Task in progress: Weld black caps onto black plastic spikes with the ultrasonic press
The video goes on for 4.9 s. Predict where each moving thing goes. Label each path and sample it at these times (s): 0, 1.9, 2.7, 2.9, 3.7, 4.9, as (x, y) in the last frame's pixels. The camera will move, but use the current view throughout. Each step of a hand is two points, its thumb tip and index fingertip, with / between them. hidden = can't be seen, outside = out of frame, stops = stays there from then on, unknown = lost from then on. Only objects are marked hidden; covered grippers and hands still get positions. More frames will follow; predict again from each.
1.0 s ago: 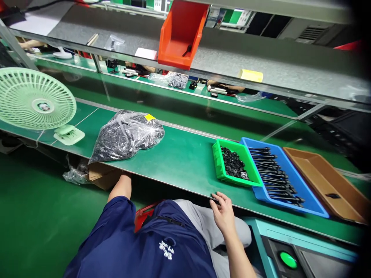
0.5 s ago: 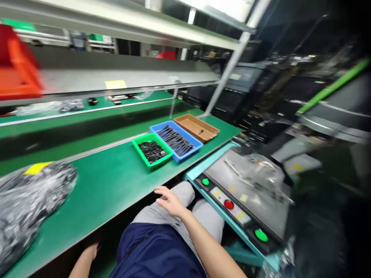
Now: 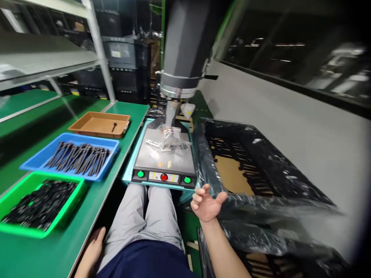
black plastic spike: hidden hidden (138, 178) (140, 187) (140, 191) (137, 179)

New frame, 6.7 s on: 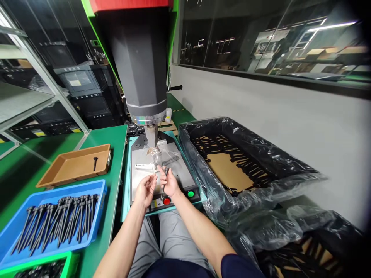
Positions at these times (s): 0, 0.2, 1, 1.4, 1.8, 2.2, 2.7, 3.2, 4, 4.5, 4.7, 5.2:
black plastic spike: (164, 185) (166, 185) (177, 175) (178, 176) (175, 186) (161, 186) (158, 165) (155, 159) stops
small round black cap: (168, 171) (169, 170) (179, 162) (178, 163) (173, 173) (157, 174) (158, 156) (154, 150) stops
clear plastic film: (155, 161) (156, 160) (154, 159) (156, 154) (159, 155) (160, 155) (160, 155) (153, 153) (153, 154) (155, 155) stops
left hand: (150, 177)/(150, 176) (153, 174)/(154, 172) (137, 173)/(135, 171) (145, 162)/(150, 161) (149, 159)/(149, 158) (149, 157)/(150, 155) (149, 157)/(150, 155) (148, 153)/(148, 151) (148, 153)/(147, 151) (148, 154)/(149, 152) stops
right hand: (168, 167)/(163, 168) (172, 166)/(167, 166) (181, 159)/(177, 158) (181, 160)/(177, 159) (174, 170)/(171, 169) (152, 166)/(152, 169) (157, 159)/(159, 154) (153, 152)/(155, 147) (155, 153)/(155, 147) (164, 148)/(162, 151) (165, 149)/(163, 152) (166, 151)/(164, 154)

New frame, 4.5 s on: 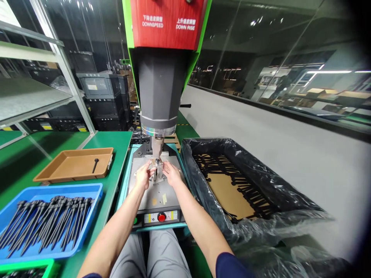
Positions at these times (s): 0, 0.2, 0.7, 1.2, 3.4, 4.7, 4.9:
left hand: (151, 163)/(151, 162) (151, 165)/(151, 163) (150, 166)/(151, 163) (149, 171)/(151, 171) (148, 208)/(146, 198) (145, 166)/(144, 165) (147, 167)/(146, 164)
right hand: (167, 160)/(165, 162) (168, 161)/(165, 164) (168, 163)/(166, 166) (173, 166)/(167, 169) (192, 213)/(196, 204) (158, 169)/(158, 163) (159, 165)/(160, 160)

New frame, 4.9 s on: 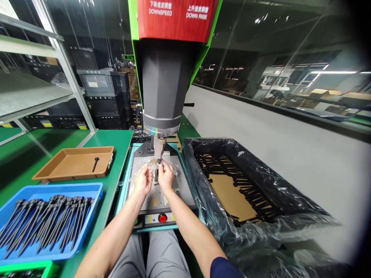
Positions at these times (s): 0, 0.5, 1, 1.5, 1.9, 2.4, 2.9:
black plastic spike: (158, 171) (159, 167) (162, 195) (162, 208) (152, 222) (126, 226) (4, 219)
small round black cap: (159, 161) (161, 159) (169, 182) (160, 195) (147, 203) (122, 208) (10, 203)
left hand: (148, 166)/(147, 164) (148, 166)/(144, 163) (151, 170)/(148, 166) (153, 202)/(151, 195) (149, 208)/(149, 203) (129, 223)/(133, 217) (17, 218)/(18, 219)
right hand: (161, 165)/(162, 160) (160, 160)/(160, 157) (169, 182)/(168, 179) (158, 200)/(159, 187) (146, 212)/(150, 195) (127, 234)/(128, 237) (130, 242)/(131, 238)

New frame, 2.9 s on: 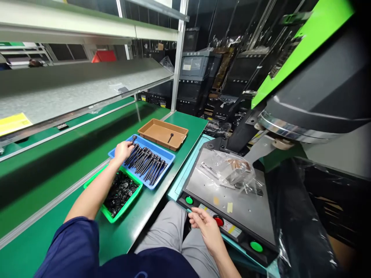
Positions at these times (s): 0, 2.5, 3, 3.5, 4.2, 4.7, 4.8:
black plastic spike: (131, 145) hidden hidden hidden (244, 230) stops
left hand: (135, 148)/(134, 149) (200, 192)/(199, 195) (232, 216)/(237, 220) (233, 211)/(237, 212) (246, 227)/(247, 220) (244, 225)/(250, 221) (243, 226)/(248, 219)

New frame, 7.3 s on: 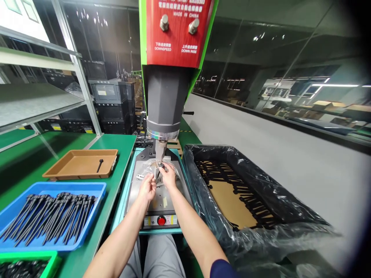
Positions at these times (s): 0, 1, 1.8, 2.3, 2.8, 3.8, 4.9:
left hand: (154, 174)/(151, 175) (151, 173)/(148, 172) (151, 173)/(147, 171) (148, 172)/(149, 174) (154, 184)/(156, 186) (131, 221)/(126, 214) (132, 219)/(125, 212)
right hand: (161, 168)/(161, 163) (166, 166)/(164, 160) (175, 167)/(169, 167) (175, 167)/(170, 168) (178, 169)/(172, 170) (189, 218)/(194, 205) (188, 217)/(196, 206)

